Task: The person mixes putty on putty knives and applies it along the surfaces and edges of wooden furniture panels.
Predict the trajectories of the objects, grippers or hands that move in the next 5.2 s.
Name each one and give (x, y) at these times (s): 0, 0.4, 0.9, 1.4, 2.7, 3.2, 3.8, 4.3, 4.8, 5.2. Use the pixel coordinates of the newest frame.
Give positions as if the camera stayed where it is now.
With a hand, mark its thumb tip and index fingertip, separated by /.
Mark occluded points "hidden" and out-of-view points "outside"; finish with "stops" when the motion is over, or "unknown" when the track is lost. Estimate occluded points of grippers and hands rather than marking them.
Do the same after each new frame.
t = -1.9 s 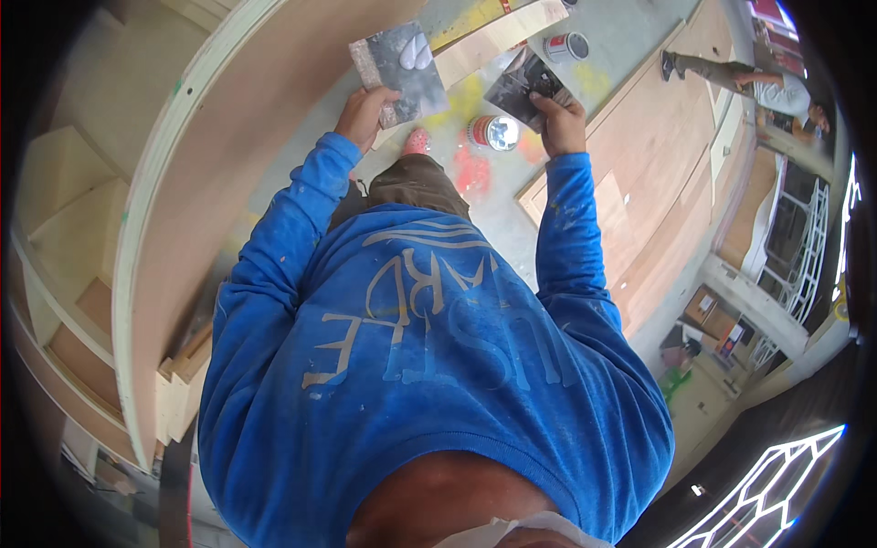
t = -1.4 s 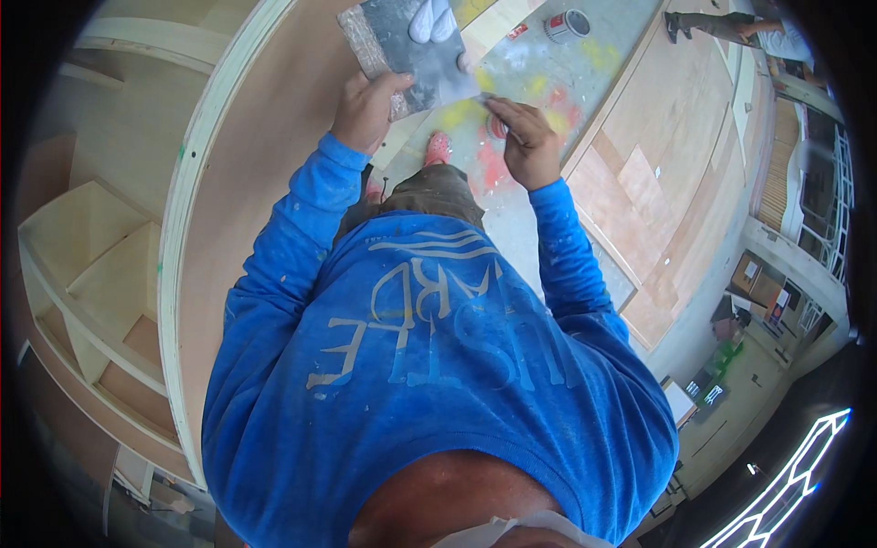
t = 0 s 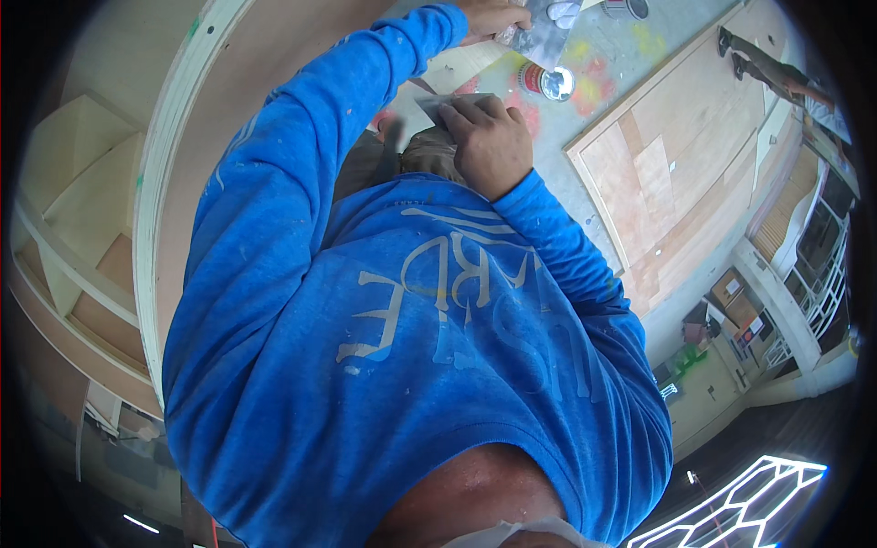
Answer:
wide putty knife with white putty blobs: (545, 27) (544, 36) (551, 47) (545, 35) outside outside outside outside hidden outside
smaller dark metal putty scraper: (441, 110) (466, 95) (474, 93) (443, 76) (567, 81) (604, 62) outside outside outside outside
left hand: (525, 19)/(522, 32) (527, 33)/(517, 43) (528, 46)/(523, 46) (522, 25)/(516, 37) outside (521, 15)/outside outside outside unknown
right hand: (462, 132)/(449, 109) (467, 124)/(457, 100) (485, 129)/(472, 106) (460, 98)/(469, 87) (557, 103)/(572, 80) (603, 109)/(600, 80) outside outside outside outside

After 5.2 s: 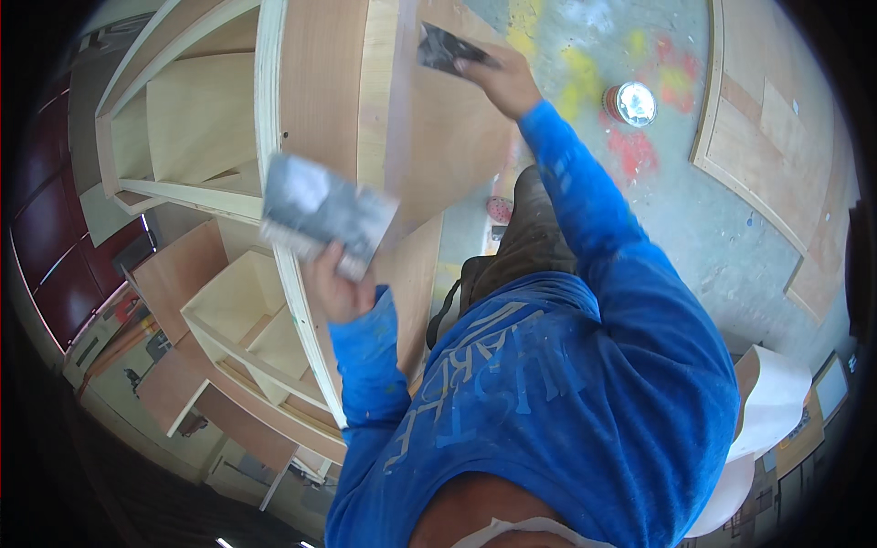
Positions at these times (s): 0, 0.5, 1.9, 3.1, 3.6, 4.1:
wide putty knife with white putty blobs: (329, 214) (319, 204) (269, 225) (264, 303) (266, 302) (333, 207)
smaller dark metal putty scraper: (452, 51) outside (425, 186) (424, 53) (412, 128) (413, 210)
left hand: (331, 244)/(318, 213) (326, 245)/(312, 200) (301, 253)/(270, 228) (281, 326)/(262, 303) (280, 323)/(261, 298) (362, 247)/(332, 208)
right hand: (463, 72)/(449, 49) (465, 4)/outside (470, 171)/(431, 163) (437, 68)/(420, 48) (429, 143)/(409, 121) (457, 216)/(410, 208)

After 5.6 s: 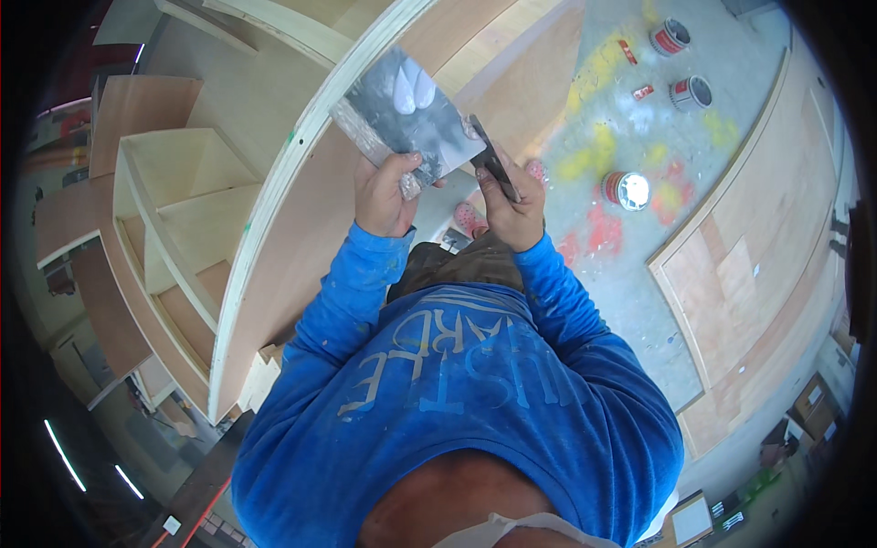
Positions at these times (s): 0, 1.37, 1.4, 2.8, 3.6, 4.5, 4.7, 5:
wide putty knife with white putty blobs: (407, 121) (291, 196) (292, 197) (327, 203) (285, 230) (418, 187) (486, 162) (676, 173)
smaller dark metal putty scraper: (491, 156) (553, 55) (559, 47) (412, 219) (478, 168) (533, 235) (607, 229) (701, 249)
left hand: (413, 156)/(408, 120) (299, 227)/(283, 197) (299, 228)/(283, 198) (339, 235)/(328, 207) (300, 261)/(280, 232) (432, 235)/(428, 188) (502, 205)/(496, 160) (684, 214)/(689, 176)
right hand: (487, 179)/(477, 149) (543, 77)/(547, 57) (552, 62)/(555, 43) (441, 244)/(409, 224) (486, 178)/(484, 166) (541, 247)/(541, 224) (625, 236)/(624, 220) (727, 252)/(726, 233)

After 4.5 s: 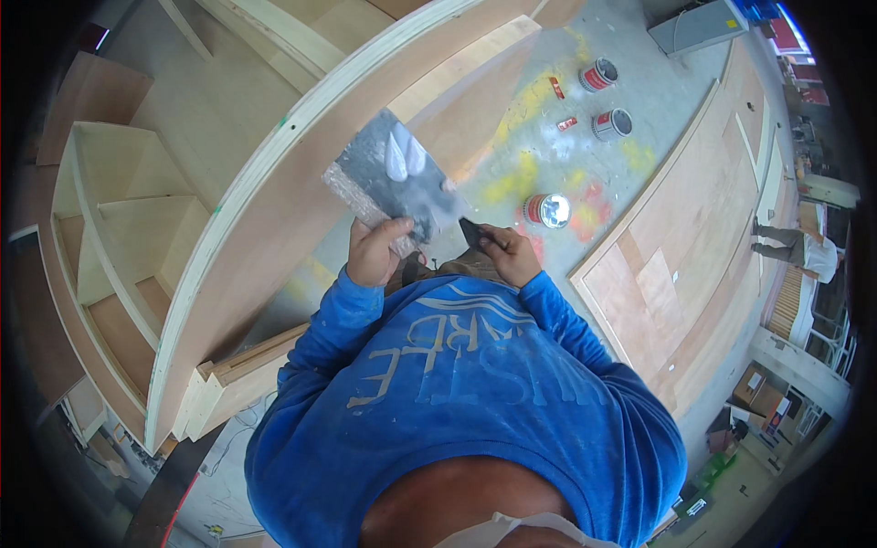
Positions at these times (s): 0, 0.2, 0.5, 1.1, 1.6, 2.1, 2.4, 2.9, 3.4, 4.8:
wide putty knife with white putty blobs: (393, 181) (452, 163) (600, 174) (716, 203) (736, 202) (752, 233) (765, 231) (763, 241) (730, 224) (791, 333)
smaller dark metal putty scraper: (476, 236) (539, 230) (622, 238) (704, 254) (720, 244) (732, 274) (747, 284) (754, 255) (739, 282) (789, 323)
left hand: (403, 222)/(400, 183) (463, 198)/(458, 163) (607, 205)/(610, 177) (711, 219)/(714, 209) (732, 203)/(729, 211) (745, 242)/(745, 241) (760, 229)/(759, 238) (752, 237)/(752, 243) (725, 238)/(722, 229) (789, 342)/(789, 331)
right hand: (483, 246)/(481, 227) (555, 234)/(553, 222) (644, 240)/(642, 225) (714, 250)/(713, 240) (725, 243)/(726, 235) (737, 280)/(740, 271) (751, 288)/(752, 274) (760, 264)/(759, 249) (739, 289)/(743, 285) (790, 322)/(790, 312)

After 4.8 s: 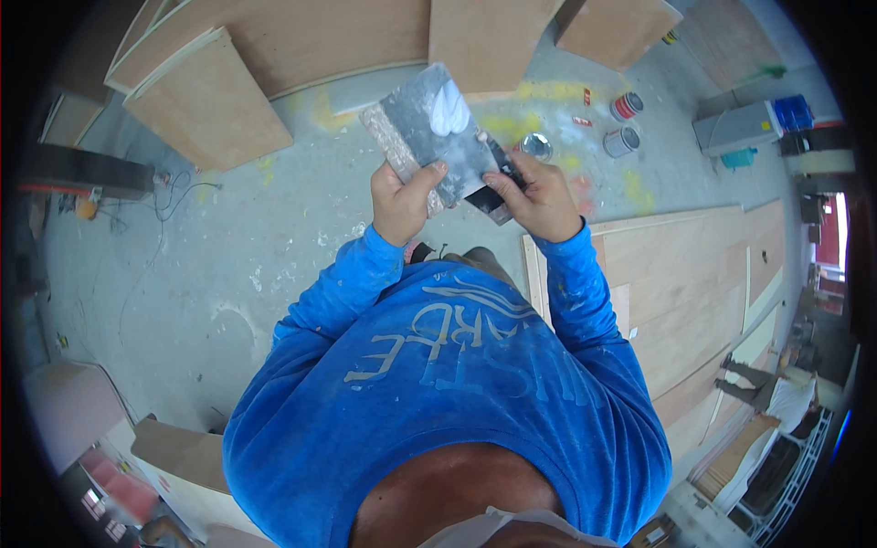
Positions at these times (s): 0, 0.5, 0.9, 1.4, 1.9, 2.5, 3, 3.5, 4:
wide putty knife with white putty blobs: (430, 137) (401, 134) (393, 172) (297, 192) (270, 202) (263, 210) (258, 208) (291, 200) (289, 194)
smaller dark metal putty scraper: (496, 185) (460, 197) (444, 208) (373, 184) (315, 201) (320, 203) (345, 208) (330, 206) (356, 211)
left hand: (440, 166)/(441, 145) (407, 159)/(405, 141) (386, 189)/(392, 165) (301, 206)/(300, 188) (280, 216)/(281, 199) (268, 225)/(264, 208) (258, 223)/(258, 201) (284, 212)/(299, 189) (288, 208)/(295, 192)
right hand: (493, 178)/(498, 165) (473, 187)/(467, 179) (440, 194)/(437, 183) (382, 194)/(391, 174) (337, 216)/(323, 204) (331, 215)/(334, 194) (354, 209)/(357, 190) (330, 221)/(331, 207) (370, 230)/(361, 209)

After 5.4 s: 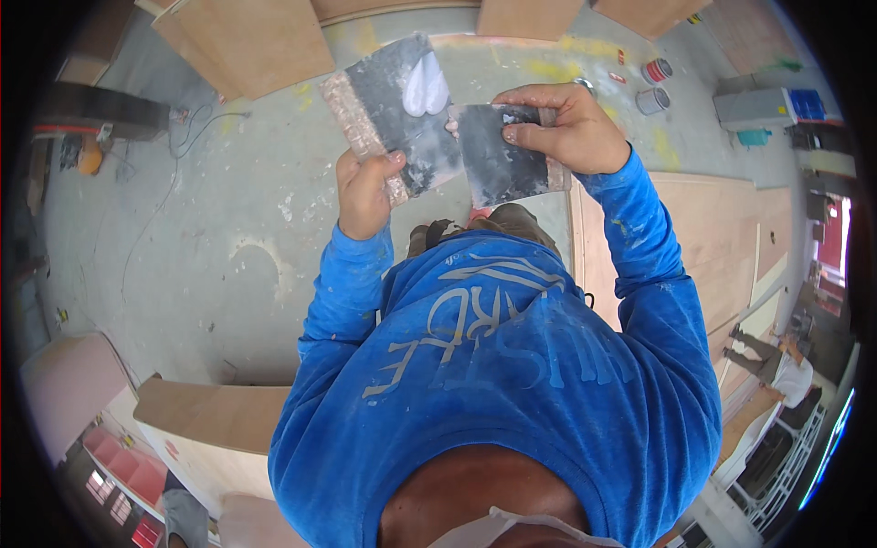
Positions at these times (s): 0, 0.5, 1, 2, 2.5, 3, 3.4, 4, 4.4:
wide putty knife with white putty blobs: (393, 119) (317, 133) (283, 117) (174, 275) (141, 284) (134, 273) (101, 280) (103, 325) (102, 301)
smaller dark metal putty scraper: (508, 153) (433, 165) (374, 86) (156, 216) (128, 223) (129, 230) (122, 228) (104, 278) (110, 241)
left hand: (390, 156)/(405, 133) (310, 158)/(329, 142) (290, 131)/(291, 119) (177, 292)/(181, 275) (144, 281)/(148, 282) (136, 269)/(141, 273) (104, 279)/(107, 277) (106, 315)/(107, 318) (105, 292)/(106, 296)
right hand: (512, 135)/(497, 109) (448, 141)/(428, 117) (376, 60)/(365, 56) (157, 206)/(150, 209) (139, 227)/(125, 217) (130, 230)/(123, 232) (115, 228)/(116, 231) (97, 276)/(100, 277) (101, 239)/(104, 247)

